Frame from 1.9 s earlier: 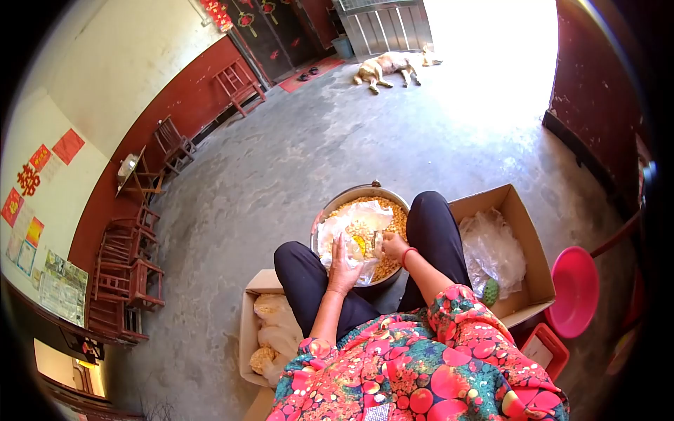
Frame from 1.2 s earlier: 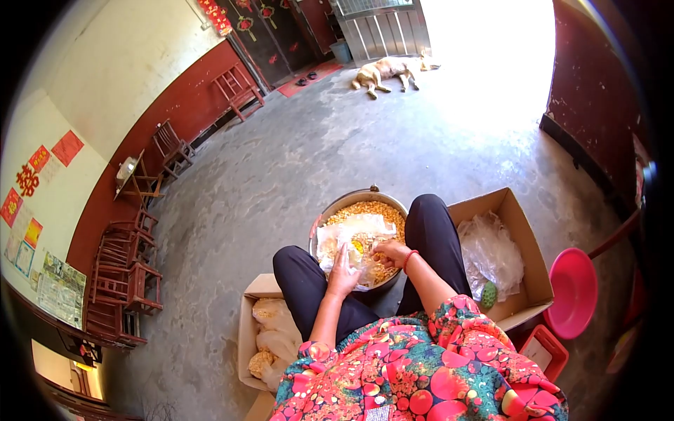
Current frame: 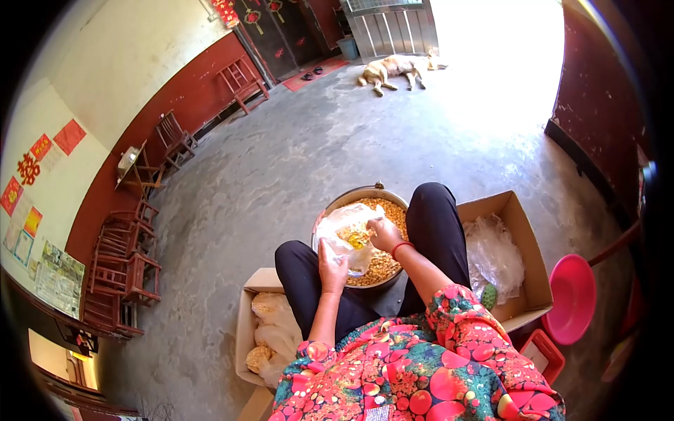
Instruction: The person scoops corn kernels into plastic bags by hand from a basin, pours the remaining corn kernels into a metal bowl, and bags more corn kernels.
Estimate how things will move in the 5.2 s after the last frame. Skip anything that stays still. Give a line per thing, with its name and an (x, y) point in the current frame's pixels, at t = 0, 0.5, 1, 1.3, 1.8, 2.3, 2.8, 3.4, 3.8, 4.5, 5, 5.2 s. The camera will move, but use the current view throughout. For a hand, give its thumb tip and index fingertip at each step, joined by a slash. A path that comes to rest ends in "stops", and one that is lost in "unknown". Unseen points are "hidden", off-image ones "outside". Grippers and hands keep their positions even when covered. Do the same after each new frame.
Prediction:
left hand: (343, 257)/(320, 238) (348, 258)/(326, 238) (349, 259)/(331, 238) (345, 258)/(323, 239) (344, 257)/(319, 239) (349, 259)/(326, 238) (355, 261)/(333, 236) (356, 262)/(342, 239) (357, 264)/(347, 242) (346, 260)/(329, 242) (355, 262)/(339, 241) (354, 262)/(338, 241)
right hand: (371, 235)/(368, 223) (382, 250)/(385, 242) (378, 249)/(382, 242) (372, 238)/(379, 230) (386, 222)/(381, 223) (378, 256)/(379, 245) (380, 246)/(378, 247) (372, 229)/(371, 233) (366, 230)/(364, 235) (392, 243)/(392, 242) (378, 254)/(381, 250) (376, 247)/(377, 247)

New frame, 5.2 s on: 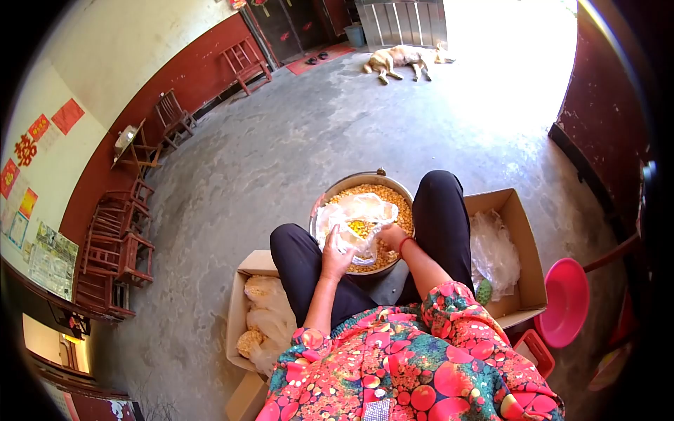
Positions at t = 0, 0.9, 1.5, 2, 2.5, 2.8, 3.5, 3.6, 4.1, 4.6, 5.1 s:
right hand: (375, 234)/(375, 234) (385, 238)/(386, 233) (373, 246)/(376, 240) (381, 225)/(381, 229) (359, 226)/(355, 225) (387, 223)/(388, 225) (373, 249)/(375, 241) (374, 249)/(376, 243) (379, 223)/(379, 225) (384, 219)/(385, 220) (365, 217)/(361, 207)

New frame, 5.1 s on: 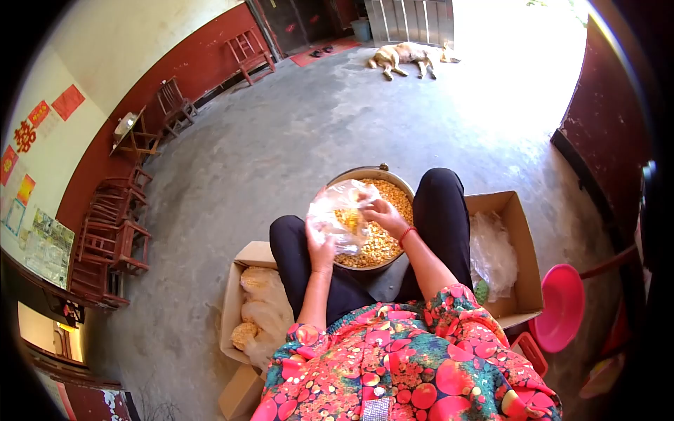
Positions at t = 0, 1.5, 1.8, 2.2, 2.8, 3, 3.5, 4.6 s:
left hand: (333, 236)/(313, 215) (350, 244)/(337, 216) stops
right hand: (367, 211)/(363, 201) (379, 219)/(379, 226) (372, 213)/(367, 216) (382, 205)/(377, 211) (370, 246)/(374, 241) (372, 240)/(374, 238) (380, 218)/(378, 223) (379, 239)/(380, 233)

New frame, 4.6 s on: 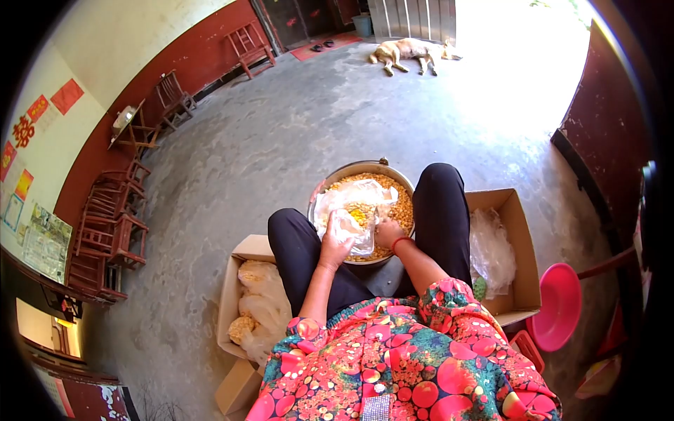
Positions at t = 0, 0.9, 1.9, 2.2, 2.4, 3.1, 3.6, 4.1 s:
right hand: (378, 234)/(379, 227) (381, 206)/(381, 212) (383, 226)/(386, 222) (388, 226)/(389, 219) (383, 231)/(382, 225) (374, 218)/(374, 224) (370, 206)/(363, 205) (379, 229)/(381, 227)

